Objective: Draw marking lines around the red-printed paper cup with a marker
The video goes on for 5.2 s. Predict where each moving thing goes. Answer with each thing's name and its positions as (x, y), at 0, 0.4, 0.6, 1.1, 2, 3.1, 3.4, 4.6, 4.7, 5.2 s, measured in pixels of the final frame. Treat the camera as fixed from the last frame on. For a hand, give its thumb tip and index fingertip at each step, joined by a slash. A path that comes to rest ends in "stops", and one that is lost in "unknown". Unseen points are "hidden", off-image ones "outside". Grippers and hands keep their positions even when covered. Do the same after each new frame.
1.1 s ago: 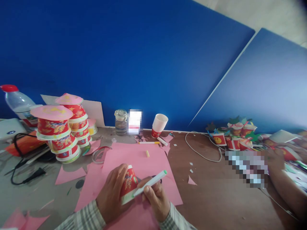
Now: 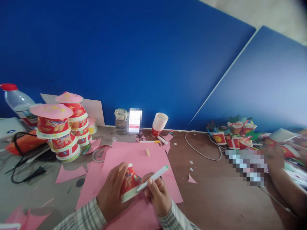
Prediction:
white marker with green end: (153, 179) (152, 180) (151, 180) (154, 177) (152, 180) (153, 179) (154, 178) (157, 174) (159, 174) (153, 189)
right hand: (150, 180)/(143, 183) (149, 181)/(141, 184) (148, 180)/(141, 184) (150, 178)/(143, 181) (147, 182)/(140, 184) (149, 180)/(143, 183) (151, 177)/(144, 182) (154, 174)/(148, 177) (155, 173)/(148, 172) (145, 188)/(142, 176)

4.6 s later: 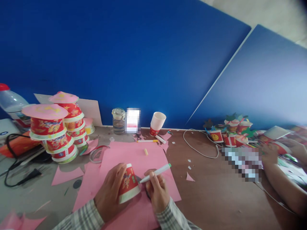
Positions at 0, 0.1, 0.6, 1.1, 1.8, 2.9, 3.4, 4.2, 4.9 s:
white marker with green end: (155, 174) (157, 173) (152, 188) (145, 195) (143, 202) (152, 190) stops
left hand: (134, 197)/(125, 168) (134, 197)/(126, 167) (133, 193)/(122, 163) (133, 198)/(121, 163) (134, 196)/(122, 163) (133, 207)/(123, 166) (134, 209)/(124, 166) stops
right hand: (152, 173)/(146, 176) (153, 173)/(147, 171) (143, 188)/(140, 175) (140, 185)/(134, 179) (136, 191)/(132, 186) (150, 189)/(139, 188) (147, 186)/(140, 185) (147, 185)/(140, 185) (148, 185)/(141, 192)

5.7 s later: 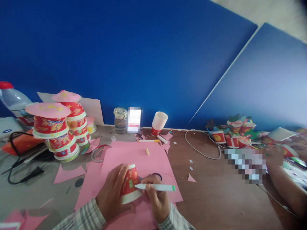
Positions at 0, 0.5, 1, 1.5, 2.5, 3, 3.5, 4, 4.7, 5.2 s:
right hand: (148, 184)/(142, 185) (147, 182)/(142, 185) (148, 182)/(143, 185) (148, 182)/(143, 185) (152, 179)/(145, 183) (147, 184)/(141, 186) (146, 185)/(140, 185) (145, 184)/(140, 188) (151, 178)/(145, 183) (150, 183)/(144, 187)

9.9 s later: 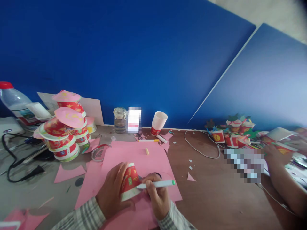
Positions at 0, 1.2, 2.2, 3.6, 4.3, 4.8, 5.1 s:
white marker with green end: (156, 184) (156, 183) hidden (155, 189) (154, 189) stops

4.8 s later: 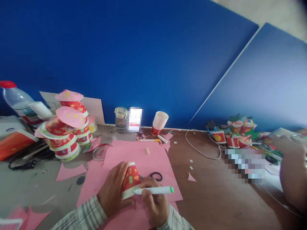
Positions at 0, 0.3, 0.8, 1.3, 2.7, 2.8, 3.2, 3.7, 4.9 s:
white marker with green end: (153, 190) (154, 190) (153, 191) (153, 190) (153, 189) (154, 188) (153, 188) (153, 190) (160, 188)
right hand: (144, 190)/(140, 190) (144, 188)/(140, 191) (144, 188)/(139, 190) (144, 188)/(139, 190) (144, 188)/(140, 190) (144, 187)/(140, 188) (144, 187)/(140, 189) (144, 189)/(139, 191) (151, 179)/(146, 172)

